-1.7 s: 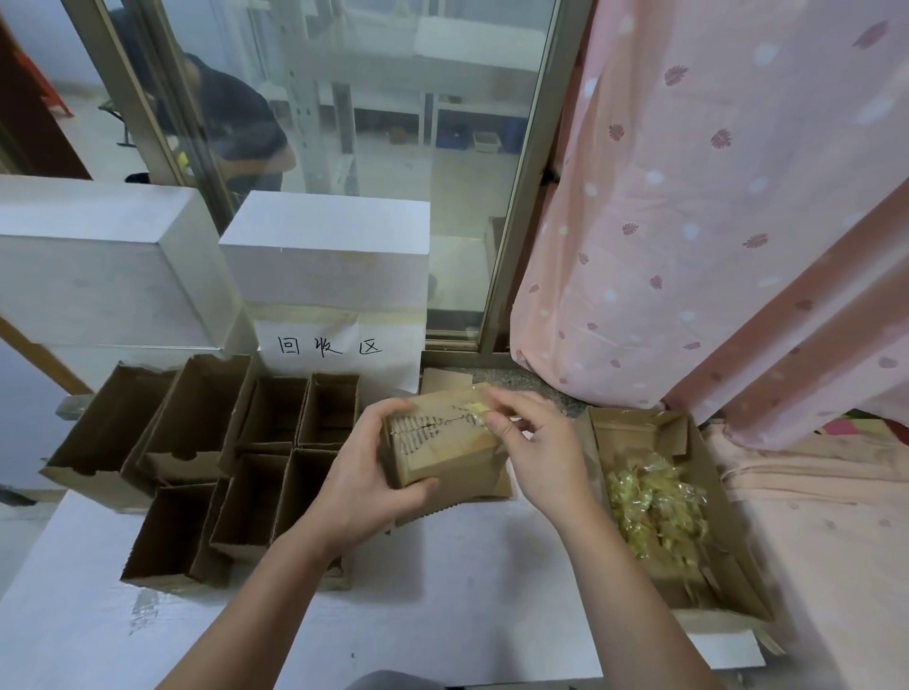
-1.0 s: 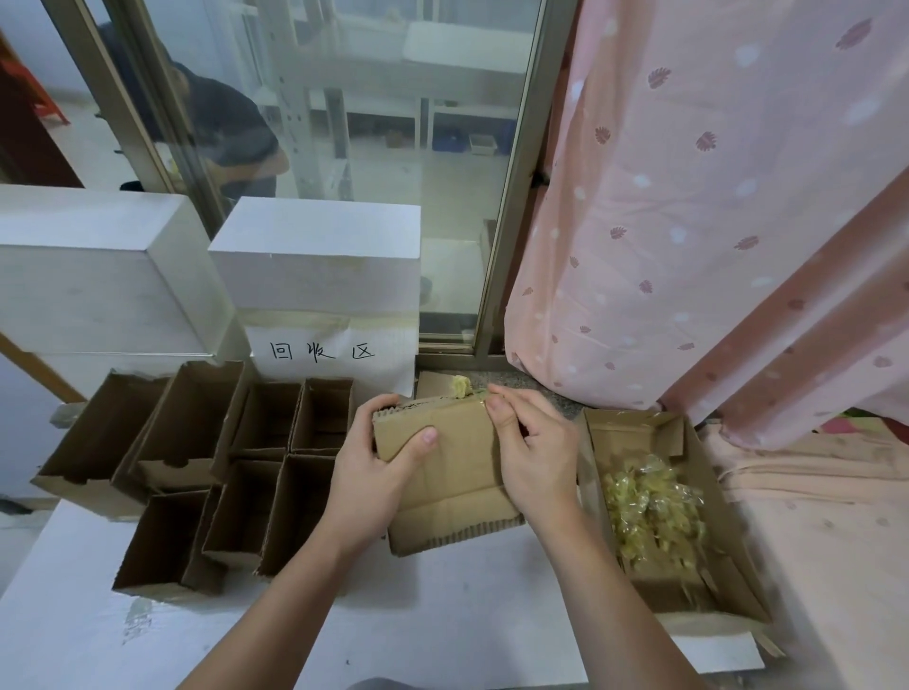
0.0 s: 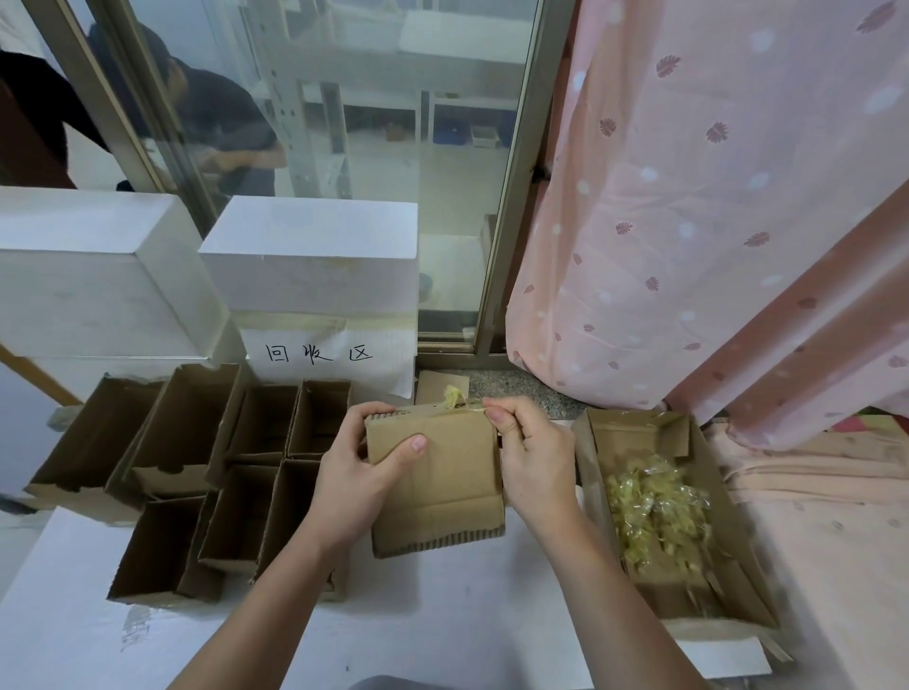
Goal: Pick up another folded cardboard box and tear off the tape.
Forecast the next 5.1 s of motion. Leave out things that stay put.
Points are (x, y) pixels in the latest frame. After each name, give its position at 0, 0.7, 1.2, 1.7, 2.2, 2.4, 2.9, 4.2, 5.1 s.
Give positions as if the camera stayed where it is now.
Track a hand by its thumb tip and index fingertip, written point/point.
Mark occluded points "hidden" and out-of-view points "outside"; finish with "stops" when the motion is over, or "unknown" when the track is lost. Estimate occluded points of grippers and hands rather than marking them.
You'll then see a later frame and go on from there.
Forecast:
small brown cardboard box: (438, 478) (432, 461) (414, 472) (436, 481) (437, 497) (436, 494) (431, 488) (427, 488) (415, 490)
crumpled yellowish tape strip: (454, 397) (469, 375) (444, 388) (453, 409) (438, 420) (436, 423) (429, 413) (465, 406) (467, 413)
left hand: (421, 446)/(397, 410) (418, 459)/(390, 400) (389, 448)/(374, 401) (440, 459)/(404, 396) (454, 489)/(419, 416) (455, 492)/(418, 419) (447, 486)/(411, 413) (431, 483)/(406, 409) (406, 465)/(394, 404)
right hand: (498, 407)/(485, 405) (518, 389)/(506, 394) (464, 437)/(472, 381) (464, 430)/(464, 425) (431, 447)/(437, 431) (455, 420)/(444, 435) (458, 415)/(446, 421) (463, 415)/(472, 418) (461, 415)/(455, 400)

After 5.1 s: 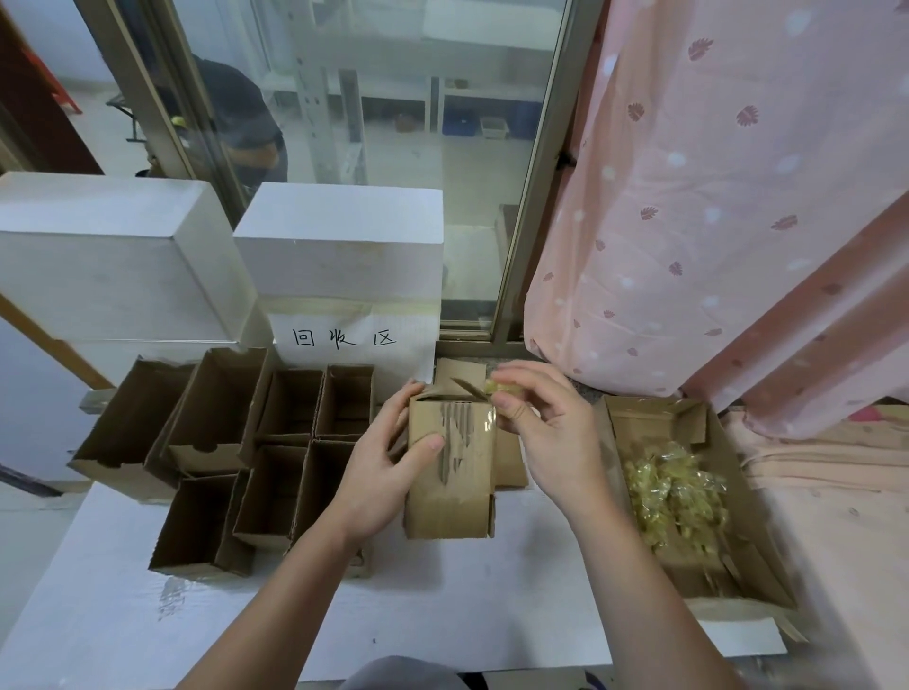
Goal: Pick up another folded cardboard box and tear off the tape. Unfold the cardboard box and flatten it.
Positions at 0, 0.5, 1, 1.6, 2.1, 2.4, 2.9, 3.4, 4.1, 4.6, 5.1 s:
small brown cardboard box: (452, 464) (422, 461) (420, 504) (411, 519) (409, 526) (450, 512) (566, 496) (604, 494) (605, 505) (596, 505) (549, 450)
crumpled yellowish tape strip: (501, 390) (443, 415) (427, 427) (416, 434) (413, 443) (484, 429) (569, 427) (667, 458) (675, 523) (678, 496) hidden
left hand: (443, 439)/(429, 382) (451, 471)/(422, 379) (430, 486)/(411, 433) (416, 502)/(401, 446) (417, 504)/(403, 447) (451, 493)/(433, 441) (575, 475)/(541, 431) (606, 480)/(583, 440) (604, 489)/(582, 448) (600, 491)/(578, 447) (557, 424)/(538, 392)
right hand: (496, 392)/(491, 377) (449, 440)/(437, 379) (448, 422)/(421, 417) (434, 426)/(409, 409) (417, 466)/(399, 424) (490, 426)/(475, 416) (580, 456)/(568, 441) (661, 468)/(669, 458) (671, 560)/(666, 527) (669, 530)/(664, 484) (540, 489)/(563, 387)

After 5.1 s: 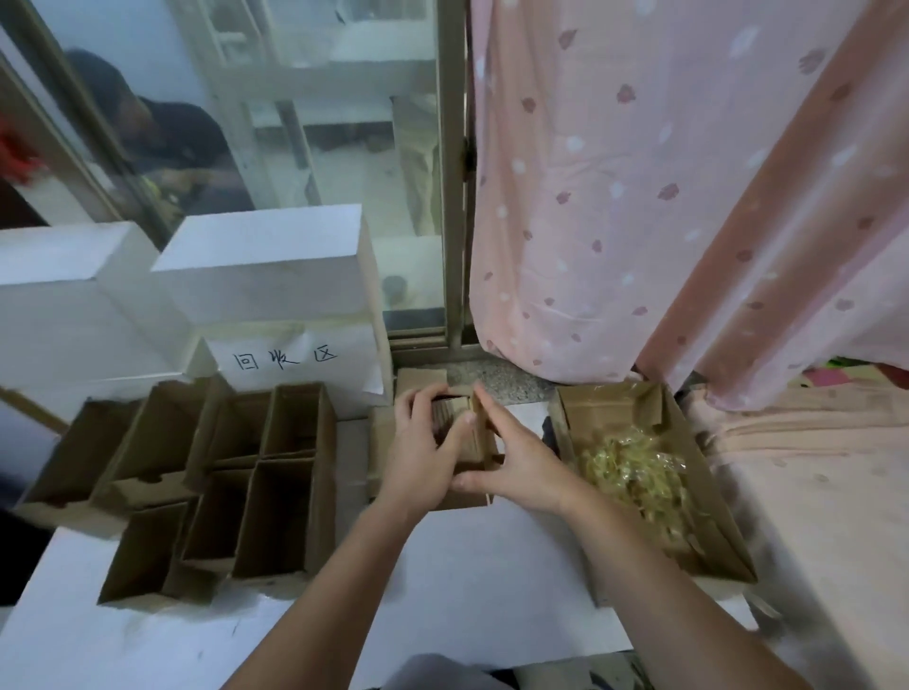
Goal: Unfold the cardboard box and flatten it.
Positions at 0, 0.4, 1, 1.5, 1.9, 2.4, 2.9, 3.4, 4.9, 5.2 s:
small brown cardboard box: (463, 444) (418, 449) (427, 464) (428, 459) (408, 438) (422, 432) (416, 448) (426, 435) stops
left hand: (469, 418)/(451, 388) (423, 445)/(402, 419) (404, 473)/(396, 424) (393, 469)/(380, 419) (377, 452)/(344, 410) (421, 457)/(378, 403) (382, 452)/(329, 394) (415, 481)/(383, 425) (380, 454)/(369, 409) (377, 443)/(375, 400)
right hand: (449, 482)/(475, 380) (423, 452)/(441, 403) (443, 454)/(451, 412) (443, 463)/(476, 394) (417, 495)/(452, 410) (417, 477)/(486, 380) (443, 473)/(475, 385) (447, 468)/(476, 397) (489, 447)/(475, 393) (469, 449)/(477, 392)

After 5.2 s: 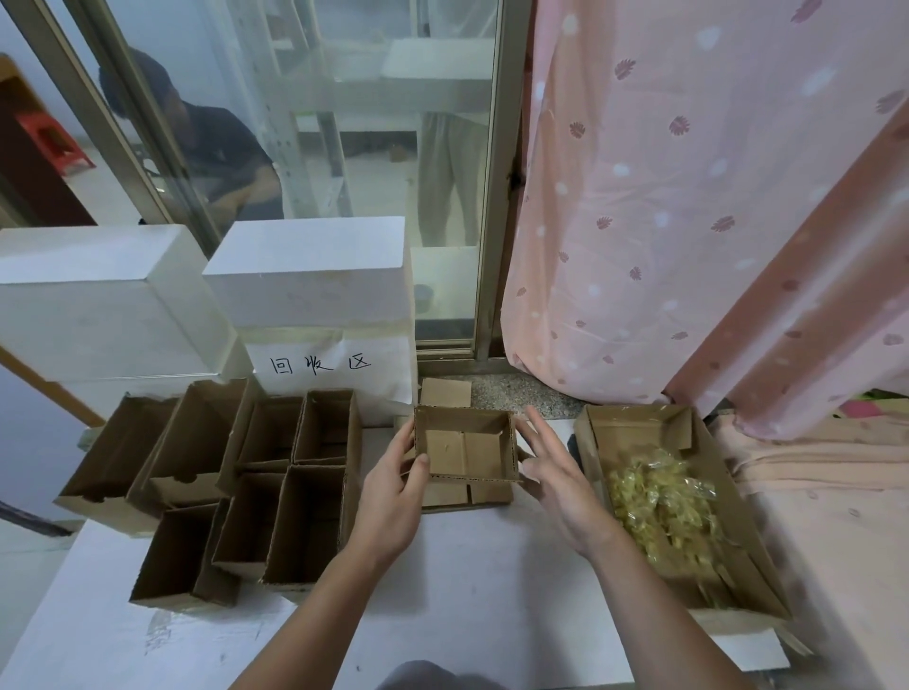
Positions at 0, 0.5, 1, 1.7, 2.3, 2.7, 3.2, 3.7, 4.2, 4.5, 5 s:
small brown cardboard box: (466, 447) (462, 435) (467, 449) (461, 441) (484, 492) (473, 486) (453, 461) (452, 463) (451, 460) (448, 455) (422, 466)
left hand: (419, 456)/(419, 414) (424, 429)/(405, 390) (427, 434)/(387, 385) (460, 459)/(398, 380) (474, 517)/(430, 437) (457, 506)/(447, 447) (428, 472)/(427, 429) (437, 469)/(425, 434) (445, 476)/(425, 433) (434, 471)/(432, 448) (329, 440)/(322, 398)
right hand: (513, 468)/(519, 411) (502, 477)/(527, 388) (503, 453)/(530, 381) (480, 469)/(522, 369) (503, 508)/(531, 423) (489, 502)/(509, 434) (469, 468)/(480, 421) (464, 469)/(474, 431) (461, 474)/(475, 436) (467, 474)/(462, 455) (369, 425)/(362, 393)

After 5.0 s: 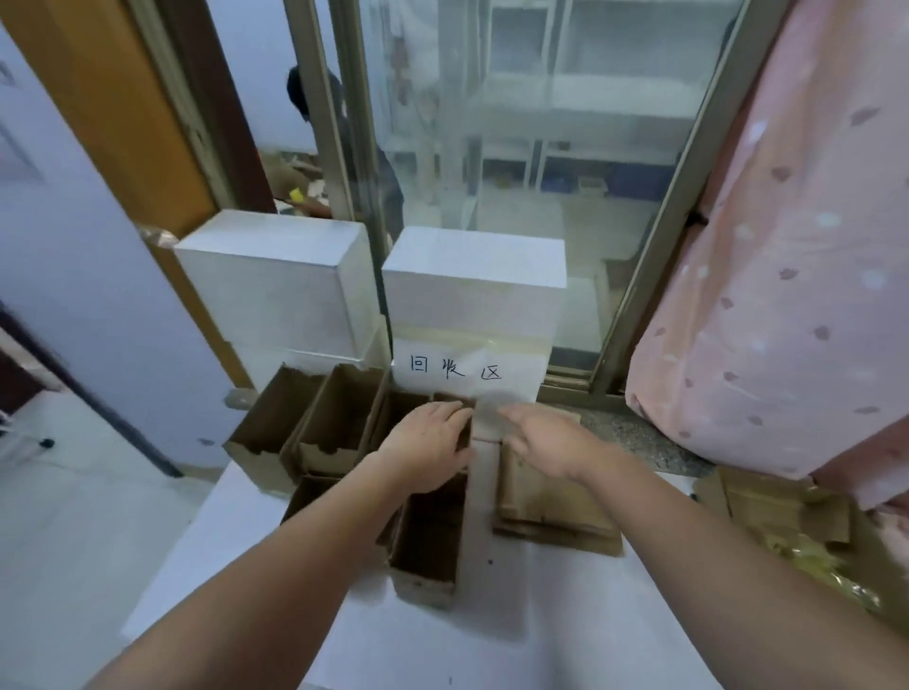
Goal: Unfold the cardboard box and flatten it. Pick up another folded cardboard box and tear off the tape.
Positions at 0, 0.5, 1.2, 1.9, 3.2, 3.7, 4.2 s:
tall notched cardboard box: (273, 427) (273, 427) (273, 427) (282, 429) (283, 432) (235, 412) (339, 428)
left hand: (474, 443)/(467, 401) (260, 464)/(251, 421) (179, 457)/(179, 418) (221, 444)/(232, 419) (209, 448)/(228, 403) (133, 378)/(167, 345) (208, 426)/(256, 369)
right hand: (511, 437)/(503, 404) (314, 452)/(303, 417) (224, 446)/(230, 410) (256, 446)/(284, 438) (237, 473)/(282, 434) (173, 422)/(222, 385) (274, 464)/(316, 421)

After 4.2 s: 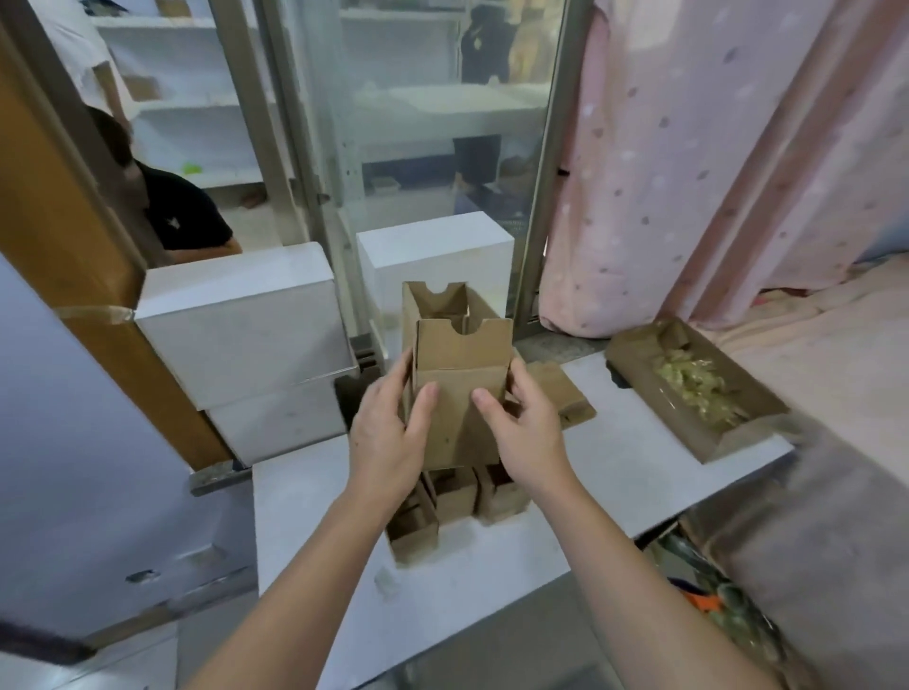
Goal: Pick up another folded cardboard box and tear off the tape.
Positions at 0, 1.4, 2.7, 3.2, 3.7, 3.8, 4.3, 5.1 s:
tall notched cardboard box: (457, 377) (608, 342) (638, 367) (612, 372) (609, 372) (607, 374) (615, 365) (618, 353)
left hand: (429, 383)/(409, 344) (647, 385)/(608, 322) (643, 335)/(604, 317) (604, 324)/(576, 309) (603, 313)/(569, 305) (600, 314)/(566, 307) (647, 329)/(593, 289) (647, 338)/(587, 294)
right hand: (480, 389)/(489, 350) (631, 345)/(633, 307) (645, 346)/(623, 322) (623, 322)/(620, 315) (625, 303)/(616, 316) (619, 305)/(617, 318) (624, 300)/(616, 304) (625, 301)/(620, 302)

